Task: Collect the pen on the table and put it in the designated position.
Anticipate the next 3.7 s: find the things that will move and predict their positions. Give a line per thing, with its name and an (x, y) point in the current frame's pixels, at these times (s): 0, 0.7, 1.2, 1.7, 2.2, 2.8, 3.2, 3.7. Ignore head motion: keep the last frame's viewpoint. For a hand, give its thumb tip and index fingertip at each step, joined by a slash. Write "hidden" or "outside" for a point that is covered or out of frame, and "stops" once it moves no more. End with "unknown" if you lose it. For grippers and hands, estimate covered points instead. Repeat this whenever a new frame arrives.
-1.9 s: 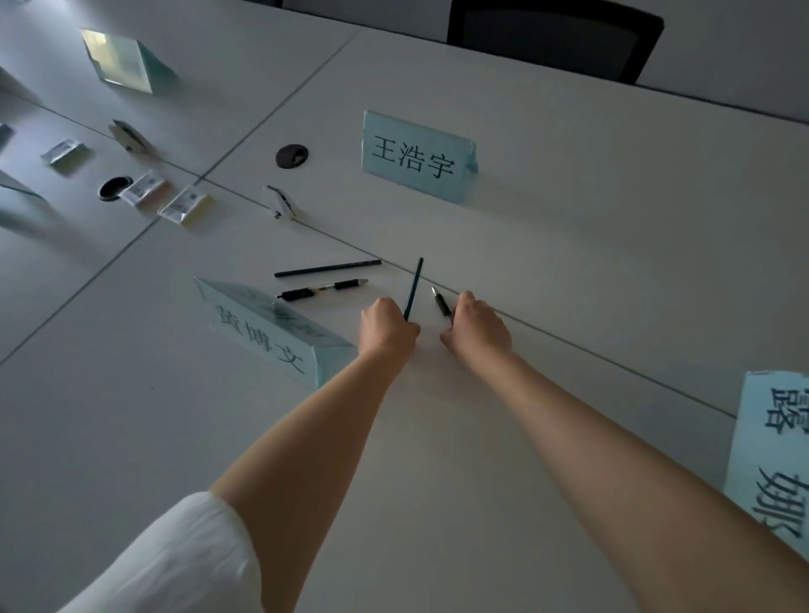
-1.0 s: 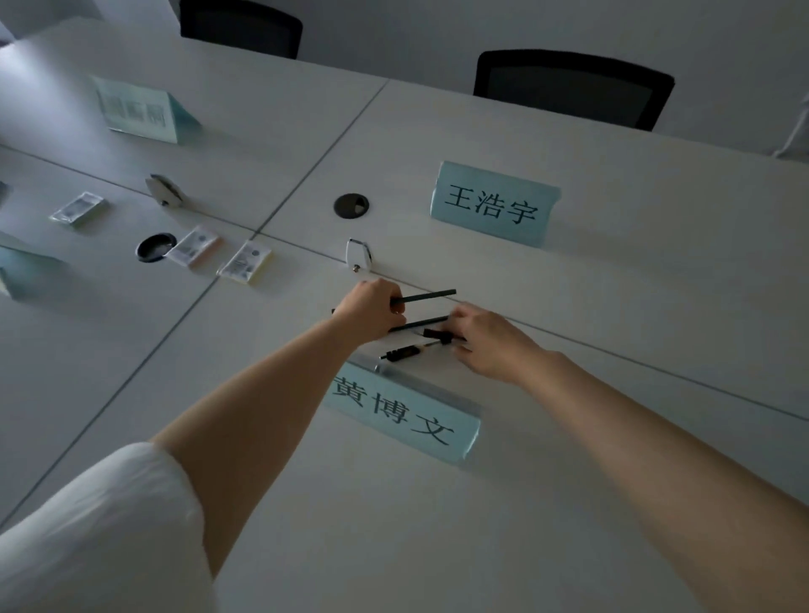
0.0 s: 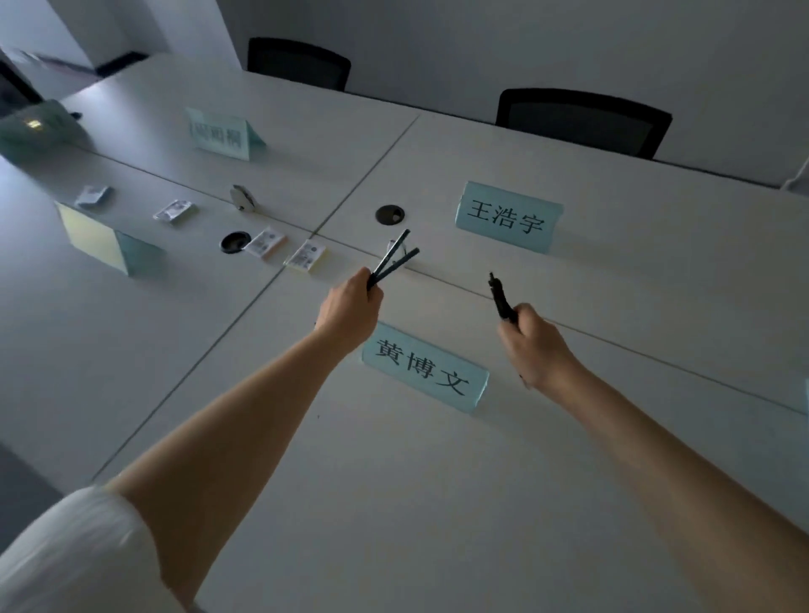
dark green pencil: (382, 265) outside outside outside (58, 314) (227, 220) (259, 231) (194, 185)
dark green pencil: (386, 272) outside outside outside (111, 322) (251, 238) (279, 250) (221, 204)
black click pen: (508, 316) outside outside outside (174, 302) (304, 237) (314, 239) (242, 200)
black click pen: (504, 308) outside outside outside (164, 298) (299, 229) (310, 232) (237, 193)
pink sticky note pack: (264, 243) (264, 243) (264, 243) (264, 243) (264, 243) (264, 243) (265, 241) (196, 195)
yellow sticky note pack: (305, 255) (305, 255) (305, 255) (305, 255) (305, 255) (305, 255) (304, 252) (236, 212)
left hand: (371, 285)/(370, 297) outside outside outside (71, 334)/(80, 332) (234, 232)/(225, 230) (266, 245)/(250, 232) (196, 185)/(189, 202)
right hand: (500, 320)/(507, 335) outside outside outside (163, 315)/(163, 321) (273, 250)/(307, 253) (283, 250)/(317, 252) (214, 211)/(249, 217)

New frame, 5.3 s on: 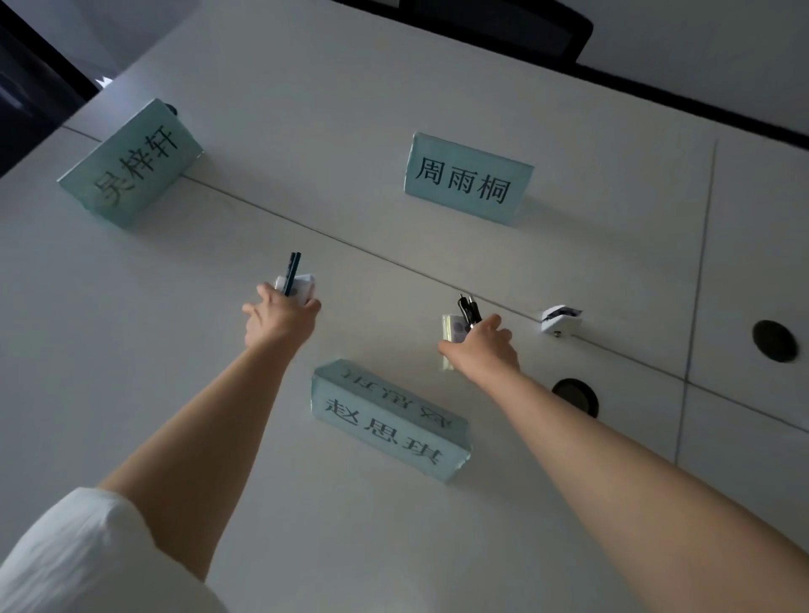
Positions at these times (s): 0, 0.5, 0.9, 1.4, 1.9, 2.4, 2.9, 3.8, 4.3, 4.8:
dark green pencil: (288, 281) (359, 329) outside outside outside outside outside outside outside outside
dark green pencil: (292, 282) (364, 331) outside outside outside outside outside outside outside outside
black click pen: (468, 317) (535, 386) outside outside outside hidden outside outside outside outside
black click pen: (475, 316) (549, 389) outside outside outside hidden outside outside outside outside
pink sticky note pack: (297, 291) (376, 333) outside outside outside outside outside outside outside outside
yellow sticky note pack: (456, 336) (513, 406) outside outside outside hidden outside outside outside hidden
green sticky note pack: (450, 351) (511, 441) outside outside outside hidden hidden outside hidden hidden
blue sticky note pack: (303, 294) (388, 346) outside outside outside outside outside outside outside hidden
left hand: (312, 303)/(270, 300) (399, 361)/(359, 347) outside outside outside unknown
right hand: (447, 347)/(485, 333) (502, 435)/(552, 412) outside outside outside unknown

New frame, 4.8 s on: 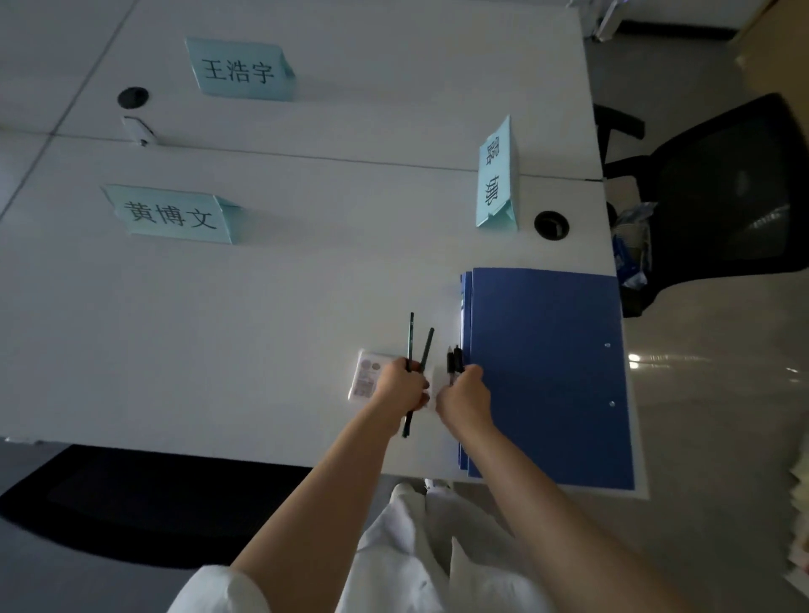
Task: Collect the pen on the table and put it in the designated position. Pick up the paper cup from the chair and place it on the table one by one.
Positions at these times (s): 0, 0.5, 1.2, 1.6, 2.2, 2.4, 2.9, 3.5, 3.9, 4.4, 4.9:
dark green pencil: (410, 364) (450, 397) stops
dark green pencil: (421, 369) (456, 394) stops
black click pen: (451, 368) (451, 412) stops
black click pen: (459, 367) (459, 412) stops
stack of brown paper cups: hidden hidden (593, 251) (593, 251) (593, 251) (593, 251) (592, 250) (623, 221) (676, 218) (719, 216) (709, 218)
left hand: (415, 381)/(422, 375) (440, 384)/(439, 379) (697, 408)/(704, 403) (704, 325)/(708, 319) (647, 227)/(641, 230) (621, 240)/(627, 239) (600, 261)/(603, 260) (654, 217)/(614, 230) (721, 231)/(677, 225) (766, 223)/(747, 174) (760, 217)/(736, 175)
right hand: (450, 394)/(459, 376) (500, 385)/(498, 370) (770, 384)/(758, 382) (772, 287)/(762, 284) (683, 185)/(668, 185) (645, 183)/(632, 185) (606, 220)/(616, 213) (648, 173)/(637, 179) (730, 159)/(716, 164) (771, 172)/(761, 170) (749, 174)/(742, 173)

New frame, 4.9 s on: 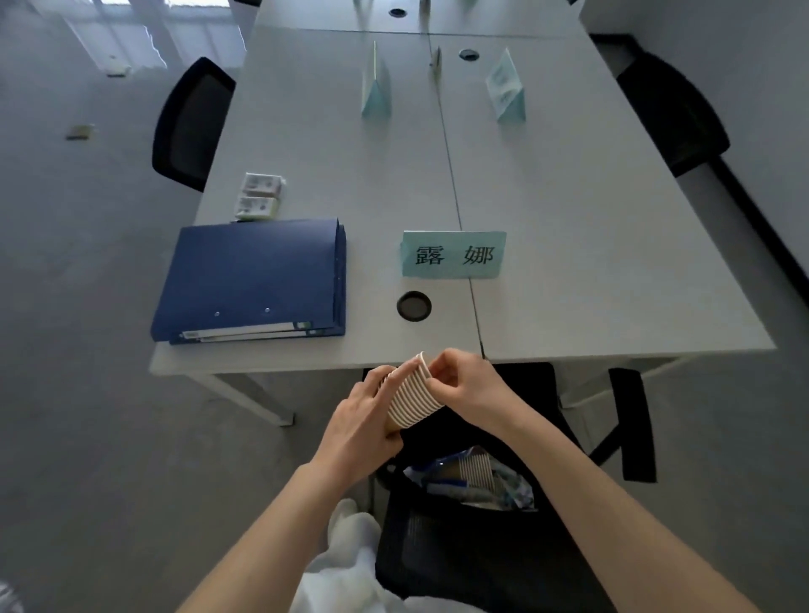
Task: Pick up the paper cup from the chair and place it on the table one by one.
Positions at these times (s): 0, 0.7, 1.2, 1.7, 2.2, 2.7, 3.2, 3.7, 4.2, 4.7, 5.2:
stack of brown paper cups: (406, 399) (376, 367) (335, 385) (130, 418) (9, 370) (12, 231) (32, 128) (128, 79) (181, 60) (181, 35) outside
brown paper cup: hidden hidden hidden hidden outside (10, 192) (34, 84) (201, 81) (258, 88) stops
left hand: (398, 435)/(415, 358) (381, 398)/(360, 323) (342, 412)/(304, 344) (114, 450)/(67, 377) outside outside (7, 126)/outside (107, 73)/(111, 33) (161, 51)/(173, 14) (163, 23)/outside outside
right hand: (424, 381)/(428, 377) (463, 317)/(464, 317) (383, 324)/(378, 318) (103, 402)/(96, 395) outside outside/(3, 183) (24, 72)/(27, 70) (191, 69)/(191, 73) (239, 77)/(246, 81) outside outside

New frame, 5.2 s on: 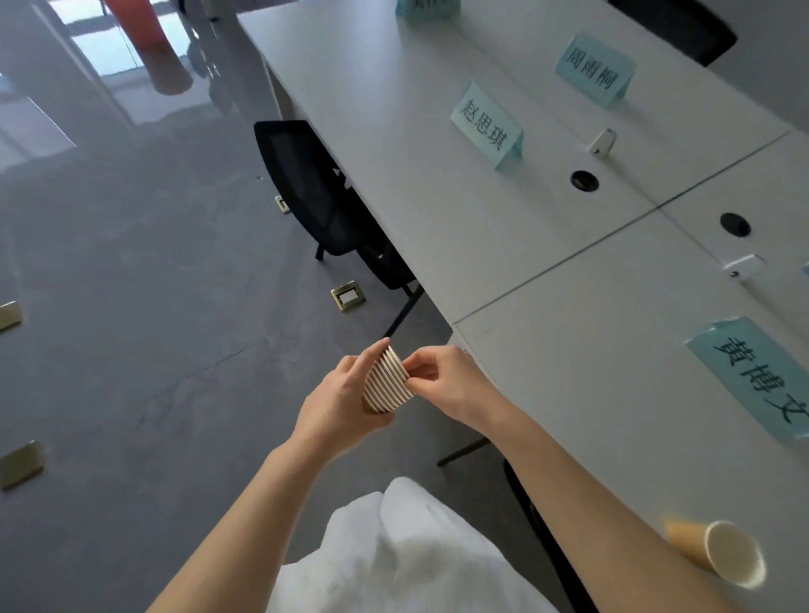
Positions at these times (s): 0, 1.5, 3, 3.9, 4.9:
stack of brown paper cups: (383, 383) (306, 135) (123, 14) outside outside
left hand: (391, 413)/(386, 336) (321, 113)/(308, 114) (129, 28)/(128, 2) outside outside
right hand: (406, 381)/(398, 367) (419, 149)/(422, 150) (136, 4)/(141, 10) outside outside

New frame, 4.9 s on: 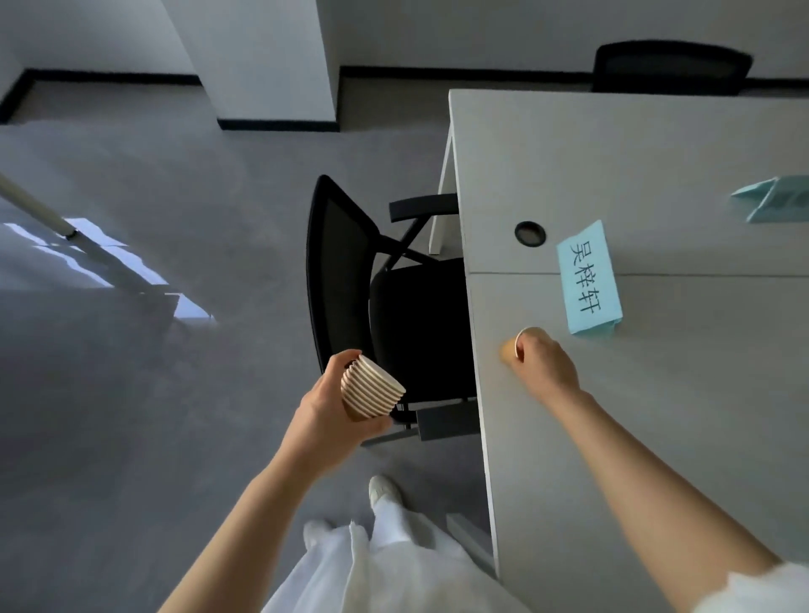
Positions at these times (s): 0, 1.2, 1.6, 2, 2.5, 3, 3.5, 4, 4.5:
stack of brown paper cups: (368, 391) (179, 225) (200, 129) (232, 64) outside outside outside outside outside
brown paper cup: (520, 348) (371, 230) hidden hidden hidden hidden hidden hidden hidden
brown paper cup: hidden hidden (222, 116) (261, 41) outside (422, 16) outside outside (648, 28)
left hand: (387, 420)/(363, 354) (186, 252)/(188, 202) (202, 146)/(211, 114) (237, 82)/(239, 47) (276, 8)/outside outside outside outside outside
right hand: (523, 354)/(525, 361) (192, 220)/(185, 214) (221, 124)/(231, 121) (268, 45)/(274, 44) outside/(334, 6) (424, 17)/(425, 24) (497, 1)/(495, 6) outside (643, 26)/(644, 34)

